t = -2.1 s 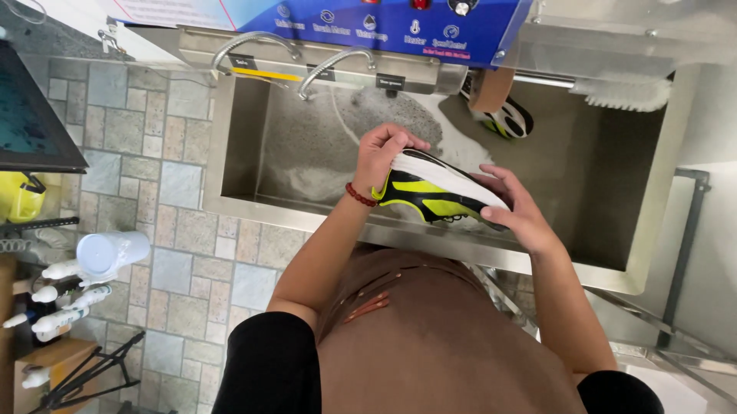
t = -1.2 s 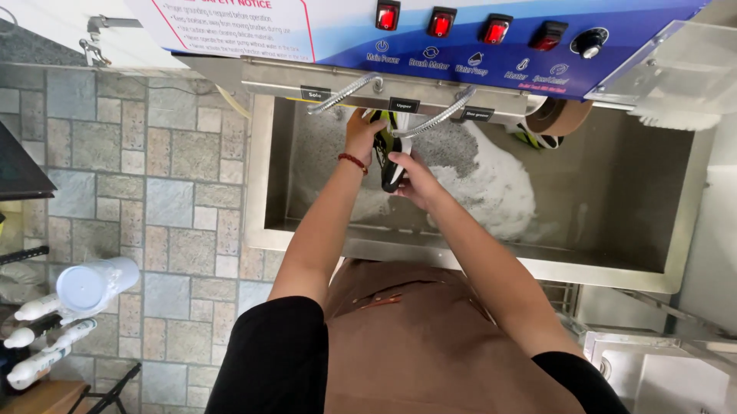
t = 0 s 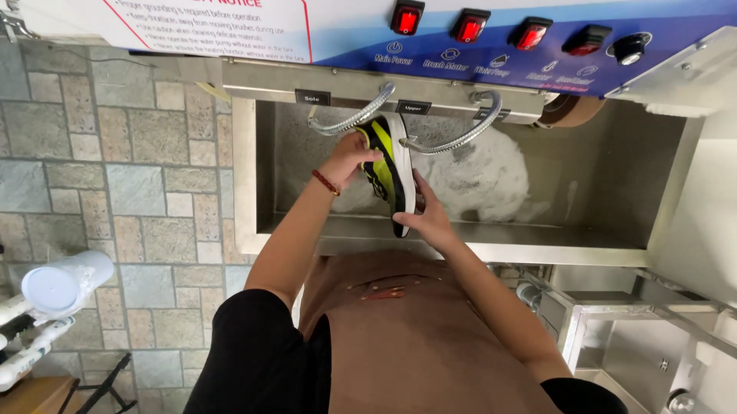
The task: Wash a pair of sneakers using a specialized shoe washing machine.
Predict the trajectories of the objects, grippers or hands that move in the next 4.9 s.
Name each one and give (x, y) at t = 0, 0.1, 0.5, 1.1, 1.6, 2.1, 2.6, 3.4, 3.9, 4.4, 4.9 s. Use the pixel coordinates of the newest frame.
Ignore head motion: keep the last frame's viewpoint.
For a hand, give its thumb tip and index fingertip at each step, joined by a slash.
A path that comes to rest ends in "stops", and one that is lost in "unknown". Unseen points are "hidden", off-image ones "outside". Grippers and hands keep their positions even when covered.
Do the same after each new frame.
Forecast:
black and neon yellow sneaker: (389, 170) (389, 171) (394, 165) (394, 130) (390, 136) (394, 139) (416, 183) (401, 171) (410, 171) (400, 145) (423, 210)
left hand: (379, 154)/(381, 142) (379, 156)/(380, 146) (385, 146)/(378, 143) (371, 86)/(375, 77) (371, 96)/(370, 78) (371, 116)/(370, 98) (407, 174)/(402, 169) (418, 148)/(409, 127) (398, 176)/(398, 160) (326, 209)/(319, 196) (405, 200)/(405, 177)
right hand: (397, 216)/(417, 170) (397, 218)/(416, 170) (400, 205)/(410, 170) (391, 132)/(397, 114) (392, 138)/(398, 117) (401, 148)/(399, 136) (413, 227)/(423, 178) (417, 156)/(388, 163) (425, 164)/(392, 169) (412, 133)/(383, 130) (439, 196)/(406, 205)

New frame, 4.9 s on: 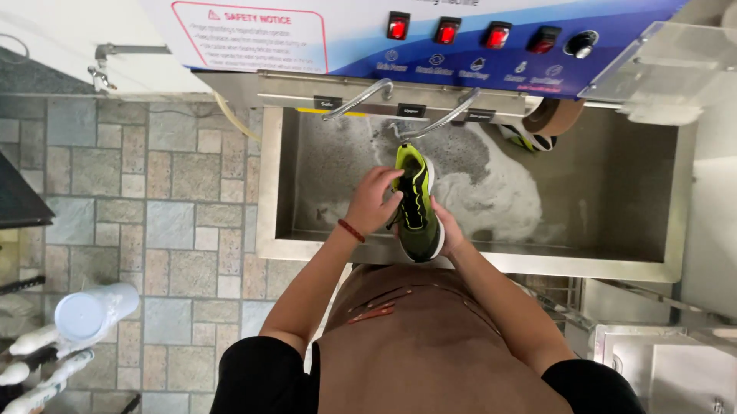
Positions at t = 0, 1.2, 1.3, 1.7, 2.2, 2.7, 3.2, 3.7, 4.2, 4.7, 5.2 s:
black and neon yellow sneaker: (417, 205) (393, 159) (392, 159) (392, 156) (392, 168) (398, 169) (399, 158) (401, 154) (401, 154) (433, 193) (544, 173)
left hand: (398, 193)/(397, 172) (389, 146)/(389, 128) (389, 147)/(389, 127) (389, 141)/(389, 123) (390, 160)/(388, 145) (392, 130)/(398, 125) (377, 124)/(388, 121) (374, 119)/(382, 117) (376, 130)/(381, 130) (412, 161)/(415, 148) (389, 230)/(382, 213)
right hand: (432, 194)/(401, 205) (399, 155)/(377, 150) (399, 155)/(376, 151) (400, 149)/(374, 145) (401, 170)/(377, 166) (412, 165)/(380, 169) (410, 153)/(383, 153) (410, 142)/(382, 138) (410, 152)/(381, 147) (446, 188)/(429, 184) (548, 199)/(570, 170)

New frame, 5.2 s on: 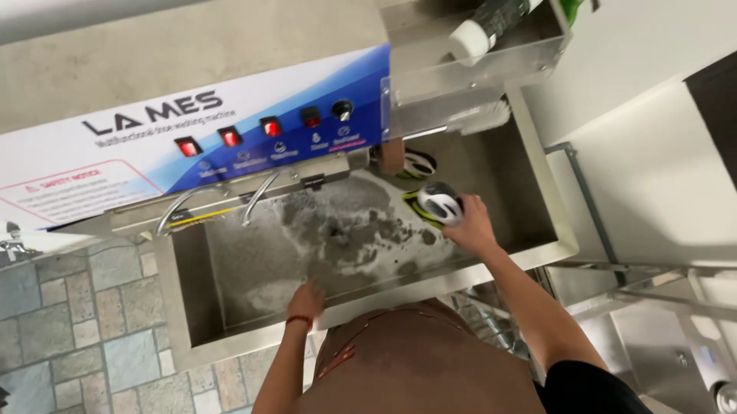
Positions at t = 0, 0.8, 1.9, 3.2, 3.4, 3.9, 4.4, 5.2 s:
black and neon yellow sneaker: (436, 206) (566, 158) (587, 94) (502, 111) (502, 110) (516, 112) (515, 100) (527, 101)
left hand: (323, 292)/(314, 277) (548, 161)/(552, 159) (584, 127)/(572, 100) (500, 120)/(496, 116) (504, 119)/(499, 117) (507, 123)/(502, 123) (515, 124)/(504, 117) (522, 111)/(512, 81)
right hand: (447, 229)/(459, 197) (568, 156)/(557, 137) (587, 93)/(605, 55) (513, 107)/(507, 91) (513, 107)/(508, 91) (512, 110)/(506, 93) (519, 110)/(510, 89) (552, 110)/(541, 81)

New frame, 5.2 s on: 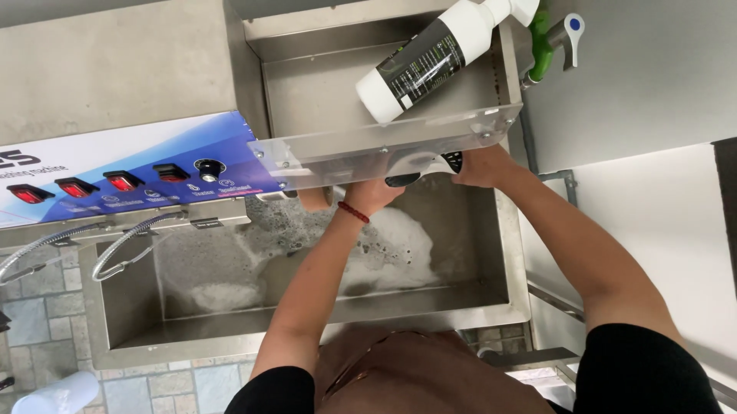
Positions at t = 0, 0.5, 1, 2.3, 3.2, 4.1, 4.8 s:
black and neon yellow sneaker: (421, 168) (431, 171) (432, 173) (410, 176) (428, 174) (458, 159) (448, 168)
left hand: (407, 181)/(397, 149) (411, 184)/(411, 152) (402, 185)/(413, 154) (386, 188)/(382, 158) (386, 201)/(401, 184) (431, 191)/(450, 171) (414, 245)/(420, 227)
right hand: (454, 178)/(448, 142) (445, 190)/(454, 137) (447, 186)/(460, 139) (428, 191)/(444, 145) (467, 141)/(443, 147) (487, 123)/(461, 128) (447, 182)/(470, 142)

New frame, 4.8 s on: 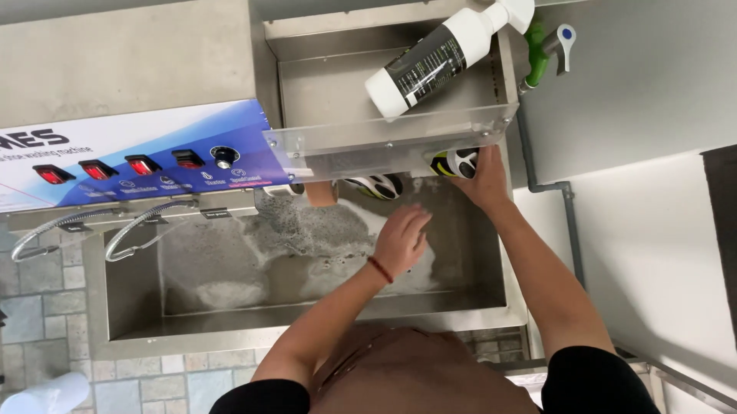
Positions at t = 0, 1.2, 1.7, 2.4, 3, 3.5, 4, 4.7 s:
black and neon yellow sneaker: (454, 163) (458, 185) (463, 184) (455, 183) (452, 189) (445, 192) (443, 191) (457, 193)
left hand: (423, 234)/(428, 215) (290, 305)/(279, 292) stops
right hand: (452, 177)/(474, 137) (441, 186)/(488, 176) (463, 177)/(482, 146) (454, 168)/(479, 146) (456, 168)/(466, 154) (464, 171)/(453, 166) (465, 171)/(450, 163) (459, 170)/(470, 155)

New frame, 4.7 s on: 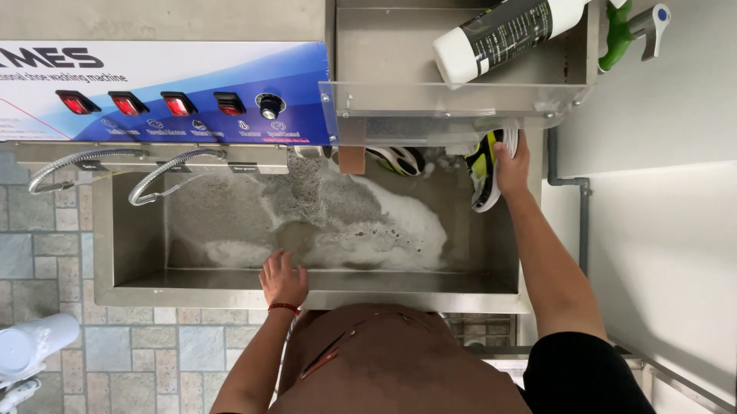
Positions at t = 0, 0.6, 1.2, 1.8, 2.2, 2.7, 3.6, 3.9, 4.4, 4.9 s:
black and neon yellow sneaker: (488, 167) (478, 146) (494, 160) (499, 161) (482, 145) (482, 144) (475, 139) (516, 162) (488, 172) (480, 176)
right hand: (496, 142)/(507, 128) (462, 130)/(472, 109) (508, 123)/(503, 121) (516, 130)/(515, 123) (488, 118)/(488, 105) (475, 110)/(476, 99) (513, 124)/(507, 120) (529, 120)/(520, 118) (520, 145)/(503, 131) (521, 151)/(503, 135)

